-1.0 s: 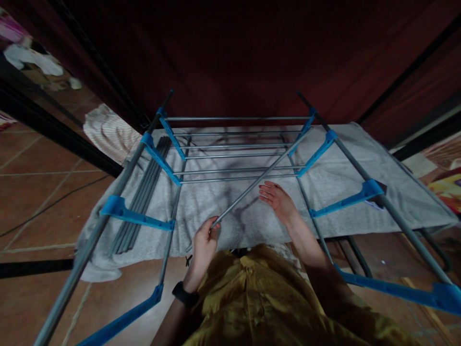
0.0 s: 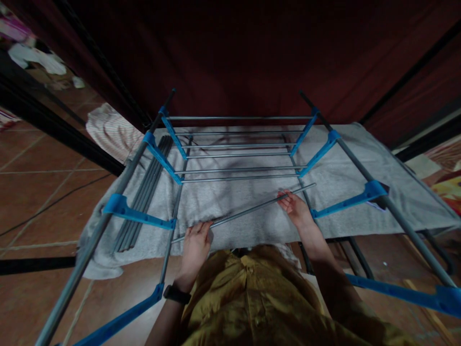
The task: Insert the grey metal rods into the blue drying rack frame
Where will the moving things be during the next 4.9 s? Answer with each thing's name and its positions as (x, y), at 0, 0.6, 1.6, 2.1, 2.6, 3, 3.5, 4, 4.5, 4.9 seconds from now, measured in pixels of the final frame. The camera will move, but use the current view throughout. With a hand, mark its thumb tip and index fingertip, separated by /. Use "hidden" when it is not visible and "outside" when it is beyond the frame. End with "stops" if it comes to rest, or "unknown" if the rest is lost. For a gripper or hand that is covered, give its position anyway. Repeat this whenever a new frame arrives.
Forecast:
grey metal rod: (243, 212) (245, 212) (247, 206) (249, 207) stops
left hand: (204, 234)/(214, 223) (203, 226)/(209, 219) (196, 213)/(188, 203) (195, 216)/(192, 208) (195, 216)/(195, 211) (195, 216)/(195, 210) (198, 217)/(200, 210) (203, 219)/(205, 212) (208, 219)/(213, 211) (210, 219)/(215, 211)
right hand: (287, 194)/(286, 192) (288, 203)/(289, 202) (290, 204)/(291, 202) (290, 204)/(291, 202) (293, 202)/(293, 201) (303, 197)/(303, 198) (302, 200)/(301, 199) stops

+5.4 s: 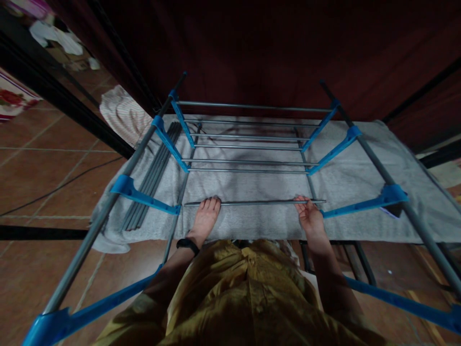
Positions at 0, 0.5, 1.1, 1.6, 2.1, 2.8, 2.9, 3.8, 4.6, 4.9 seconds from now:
left hand: (214, 209)/(221, 202) (215, 210)/(222, 202) (215, 210)/(222, 201) (215, 210)/(222, 202) (216, 210)/(222, 202) (216, 210)/(223, 202) (216, 211)/(223, 202) (224, 211)/(225, 204) stops

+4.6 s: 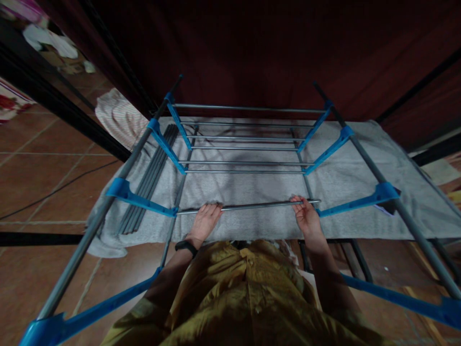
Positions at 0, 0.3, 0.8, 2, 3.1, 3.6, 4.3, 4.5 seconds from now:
right hand: (302, 199)/(302, 198) (302, 199)/(302, 198) (302, 199)/(301, 197) (311, 194)/(315, 192) (311, 196)/(312, 194) (310, 195)/(310, 195) (307, 198)/(307, 197) (305, 199)/(306, 197)

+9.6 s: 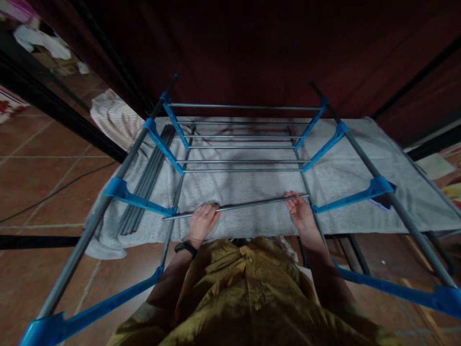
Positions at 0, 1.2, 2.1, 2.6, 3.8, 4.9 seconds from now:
grey metal rod: (237, 206) (245, 200) (246, 201) (246, 198) (255, 197) (255, 202)
left hand: (221, 213)/(219, 210) (218, 212)/(218, 205) (217, 211)/(218, 207) (216, 206)/(218, 203) (214, 205)/(220, 198) (220, 209)/(227, 203)

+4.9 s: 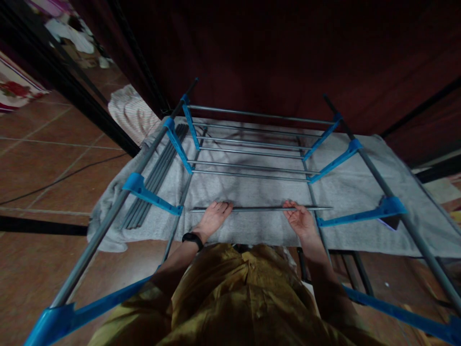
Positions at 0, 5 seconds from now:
grey metal rod: (261, 209) (257, 187)
left hand: (226, 212)/(232, 207) (259, 323)/(276, 305)
right hand: (294, 208)/(295, 204) (288, 191)/(291, 191)

